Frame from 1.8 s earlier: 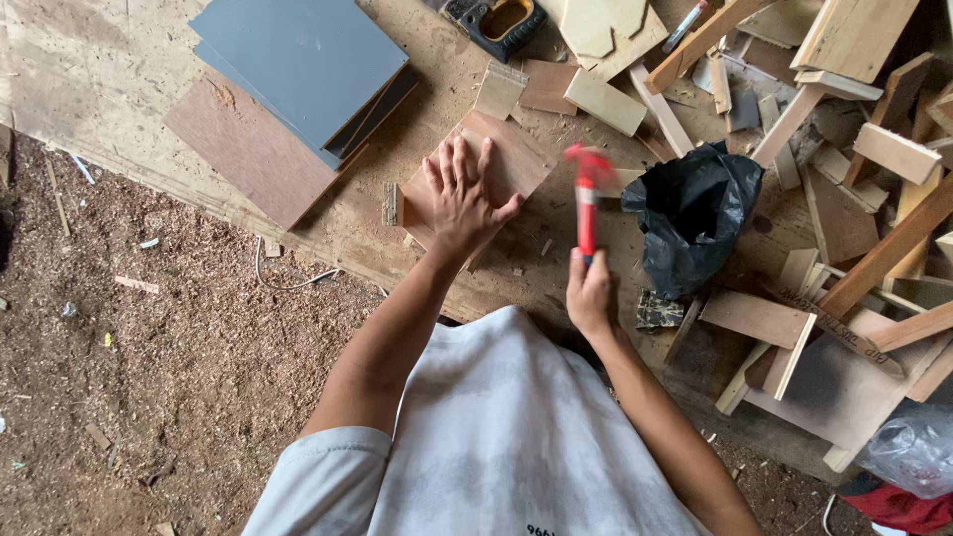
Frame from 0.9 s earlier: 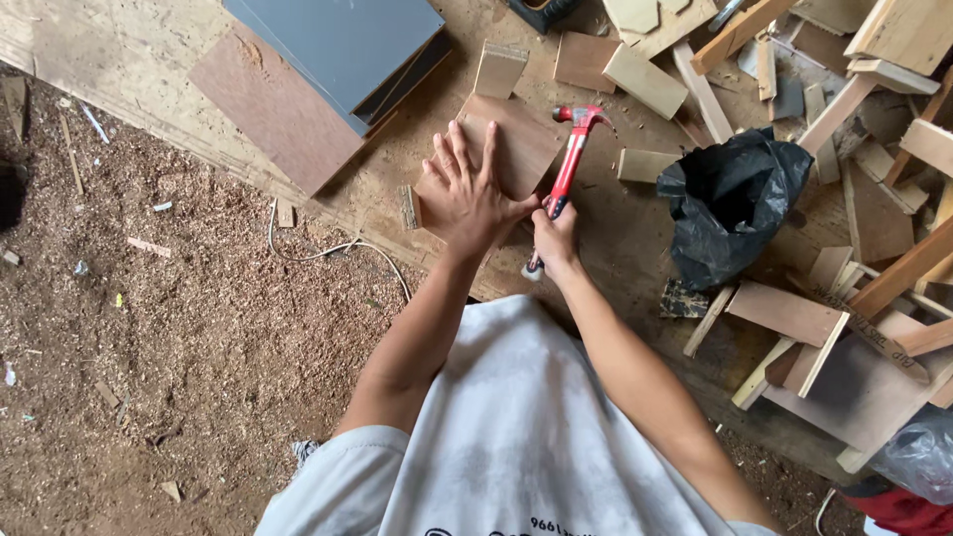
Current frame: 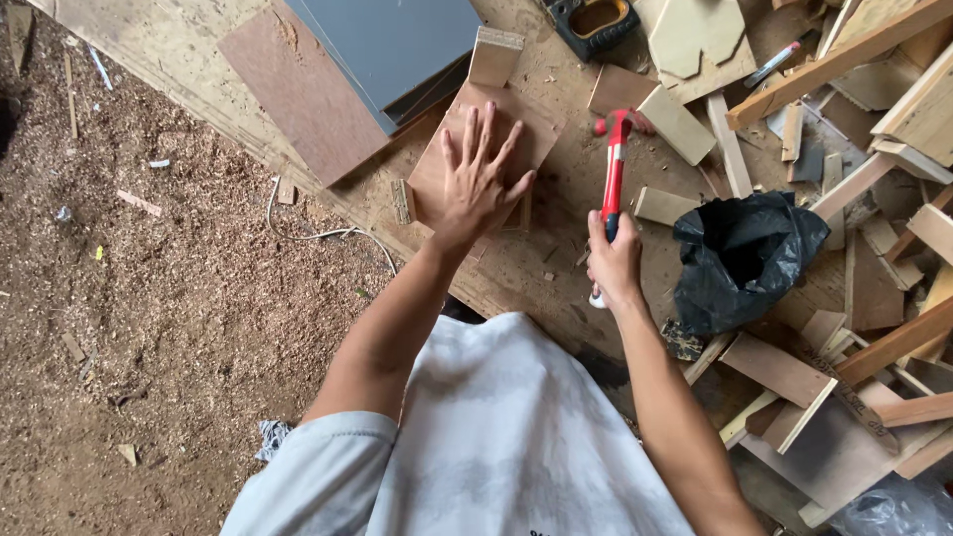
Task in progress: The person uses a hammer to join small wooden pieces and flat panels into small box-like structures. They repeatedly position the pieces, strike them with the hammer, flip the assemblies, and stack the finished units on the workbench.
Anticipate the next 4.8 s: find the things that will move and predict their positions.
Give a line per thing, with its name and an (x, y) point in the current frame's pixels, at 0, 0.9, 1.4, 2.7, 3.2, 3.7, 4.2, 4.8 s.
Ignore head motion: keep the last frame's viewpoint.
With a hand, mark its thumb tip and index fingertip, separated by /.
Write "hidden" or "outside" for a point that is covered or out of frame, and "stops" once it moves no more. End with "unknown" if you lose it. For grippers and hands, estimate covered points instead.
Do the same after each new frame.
red claw hammer: (614, 182) (621, 173) (634, 186) (628, 160) (616, 190) (762, 228) (805, 169) (651, 201)
plywood panel with one pale blue face and legs: (482, 161) (485, 160) (486, 158) (494, 162) (501, 165) (501, 161) (507, 146) (514, 145)
left hand: (535, 176)/(519, 120) (539, 193)/(522, 123) (542, 196)/(523, 123) (544, 198)/(534, 126) (544, 199)/(538, 127) (550, 200)/(539, 129) (550, 196)/(541, 125) (552, 210)/(535, 108)
right hand: (591, 216)/(595, 229) (599, 198)/(610, 202) (597, 208)/(600, 213) (615, 212)/(614, 225) (603, 222)/(598, 246) (686, 254)/(664, 259) (720, 231)/(694, 243) (626, 246)/(612, 265)

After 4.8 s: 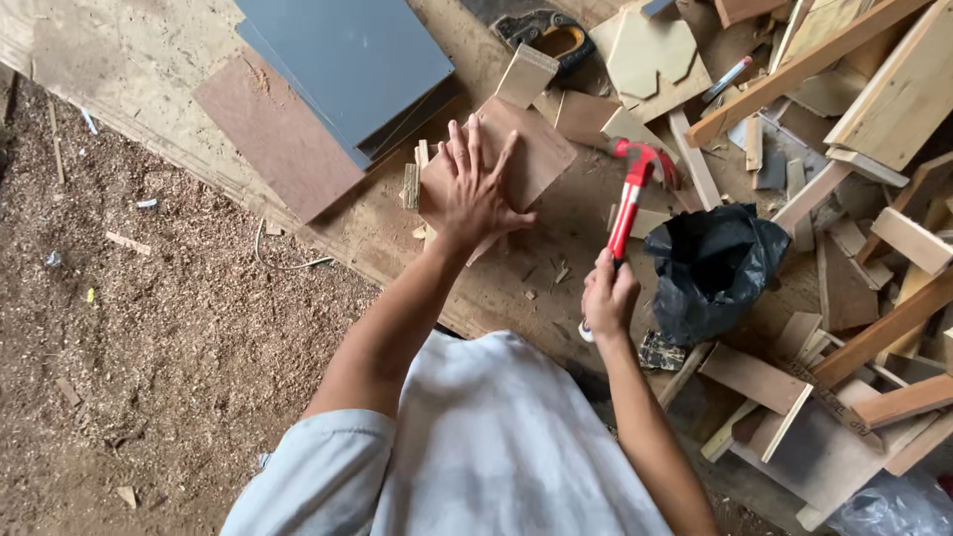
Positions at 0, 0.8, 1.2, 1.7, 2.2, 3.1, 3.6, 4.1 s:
red claw hammer: (625, 217) (610, 283) (609, 244) (587, 174) (598, 163) (590, 196) (591, 191) (587, 204)
plywood panel with one pale blue face and legs: (493, 174) (467, 120) (457, 163) (466, 169) (467, 170) (459, 169) (453, 161) (452, 160)
left hand: (534, 232)/(510, 139) (455, 70)/(449, 82) (473, 84)/(436, 116) (499, 116)/(464, 133) (496, 118)/(462, 134) (506, 129)/(450, 153) (506, 133)/(445, 149) (513, 145)/(451, 144)
right hand: (606, 261)/(595, 281) (599, 310)/(588, 326) (615, 277)/(616, 291) (602, 201)/(631, 213) (612, 189)/(644, 198) (626, 241)/(630, 236) (625, 241)/(629, 243) (613, 247)/(618, 238)

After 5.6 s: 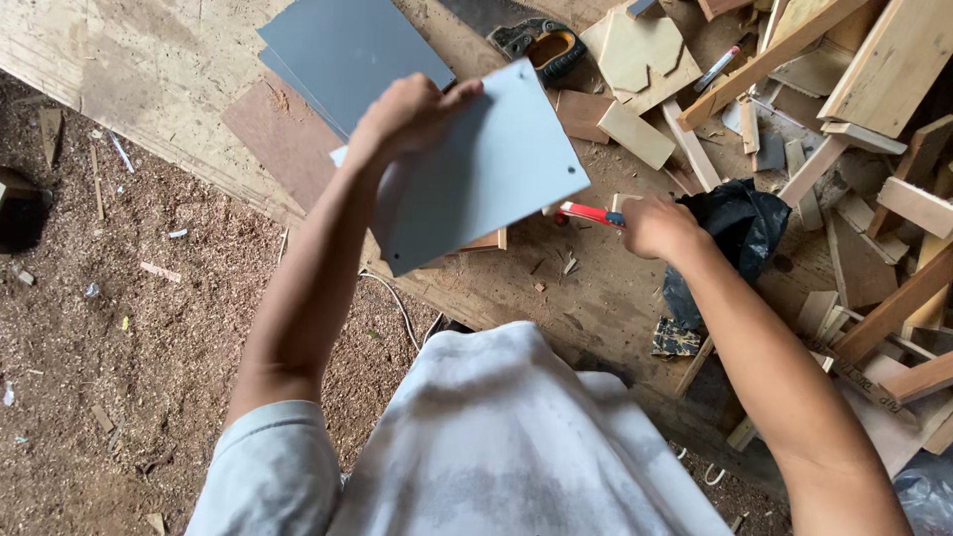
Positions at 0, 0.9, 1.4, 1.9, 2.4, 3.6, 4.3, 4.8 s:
red claw hammer: (593, 214) (614, 201) (613, 177) (605, 174) (567, 145) (549, 149) (537, 152) (542, 166)
plywood panel with one pale blue face and legs: (469, 167) (441, 169) (469, 213) stops
left hand: (479, 88)/(430, 135) (472, 137)/(447, 96) (513, 211)/(497, 147) (504, 282)/(515, 187) stops
right hand: (638, 231)/(632, 224) (653, 220)/(647, 204) (630, 164)/(639, 162) (610, 115)/(614, 138) (584, 33)/(595, 55) (553, 59)/(556, 81) (543, 46)/(556, 81) (549, 76)/(563, 110)

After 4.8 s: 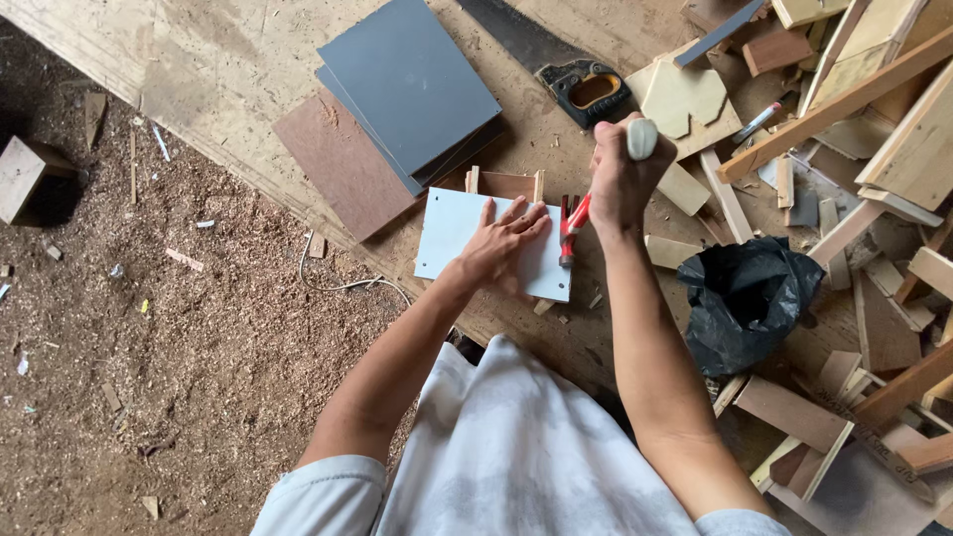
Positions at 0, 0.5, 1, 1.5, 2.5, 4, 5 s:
red claw hammer: (584, 208) (574, 214) (589, 190) (613, 166) (664, 239) (611, 276) (607, 283)
plywood panel with one pale blue face and legs: (493, 244) (486, 256) (491, 249) (504, 224) (475, 168) (527, 277) (534, 112)
short plywood leg block: hidden hidden hidden hidden hidden (462, 254) (476, 174)
left hand: (527, 308)/(543, 218) (530, 204)/(507, 225) (522, 199)/(507, 217) (524, 169)/(511, 189) (536, 191)/(500, 156) (456, 282)/(431, 217) (485, 159)/(481, 160)
right hand: (601, 122)/(612, 156) (587, 119)/(596, 163) (598, 112)/(605, 153) (632, 178)/(636, 202) (716, 273)/(699, 266) (597, 302)/(592, 301) (593, 316)/(590, 316)

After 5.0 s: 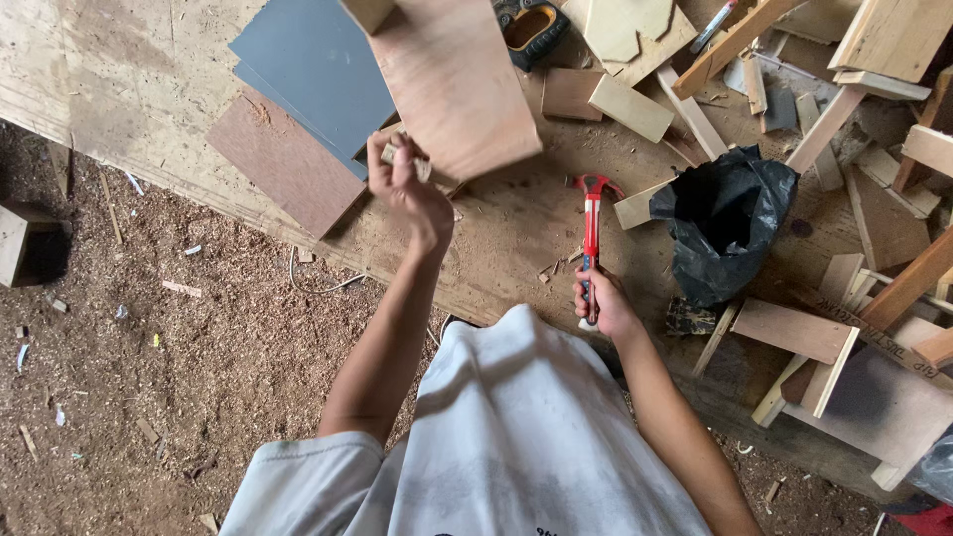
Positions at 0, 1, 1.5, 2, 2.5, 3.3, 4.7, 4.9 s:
red claw hammer: (591, 238) (614, 214) outside (604, 207) (563, 208) (572, 205) (933, 331) (620, 175)
plywood panel with one pale blue face and legs: (454, 82) (517, 76) (513, 72) (522, 51) (523, 29) (524, 32) (533, 100) (576, 71)
short plywood leg block: (408, 161) (470, 136) (477, 117) (489, 100) hidden hidden (477, 107) (498, 108)
left hand: (414, 144)/(413, 145) (429, 93)/(449, 105) (452, 56)/(465, 87) (455, 44)/(471, 75) (494, 63)/(499, 93) (530, 101)/(516, 113) (473, 81)/(481, 100) (494, 70)/(497, 85)
right hand: (582, 275)/(581, 275) (605, 263)/(604, 264) (926, 327)/(849, 291) (598, 254)/(597, 274) (564, 246)/(572, 264) (573, 243)/(581, 268) outside/(854, 299) (593, 223)/(585, 258)

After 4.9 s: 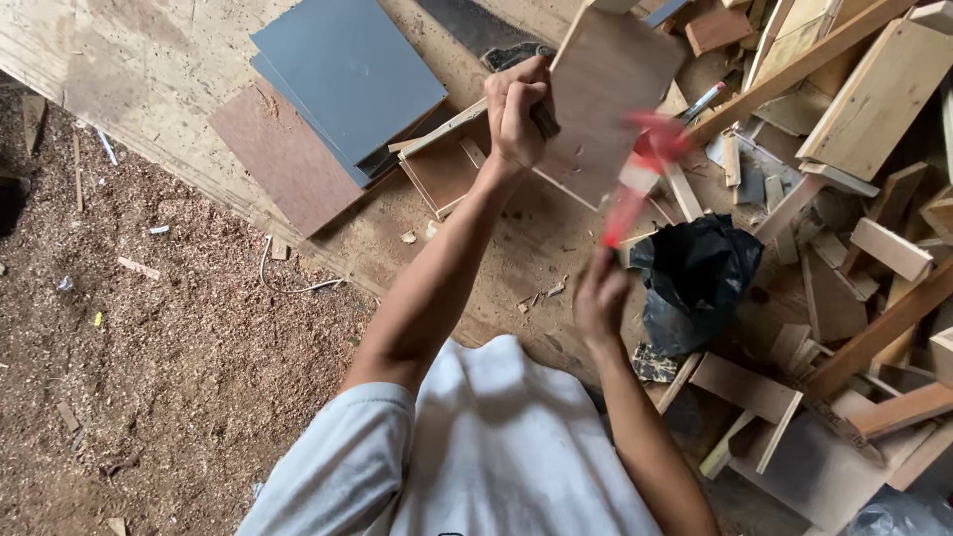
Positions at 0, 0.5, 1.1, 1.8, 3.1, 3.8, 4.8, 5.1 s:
red claw hammer: (628, 201) (581, 217) (601, 276) (622, 283) (605, 284) (617, 244) (528, 214) (619, 235)
plywood panel with one pale blue face and legs: (608, 101) (526, 117) (533, 123) (530, 121) (541, 153) (548, 191) (530, 190) (539, 221)
small open wooden box: (450, 161) (450, 161) (450, 161) (450, 161) (450, 161) (480, 191) (457, 218) (457, 218)
short plywood leg block: (543, 116) (485, 101) (558, 164) (625, 221) stops
left hand: (538, 86)/(535, 101) (425, 37)/(448, 58) (556, 162)/(552, 189) (508, 128)/(495, 133) (501, 209)/(503, 188) (450, 180)/(440, 184) (533, 306)/(522, 261) (539, 325)/(545, 299)
right hand: (600, 239)/(584, 273) (574, 258)/(569, 288) (574, 306)/(582, 318) (585, 311)/(587, 323) (577, 314)/(580, 323) (554, 291)/(582, 282) (515, 287)/(531, 254) (573, 316)/(581, 290)

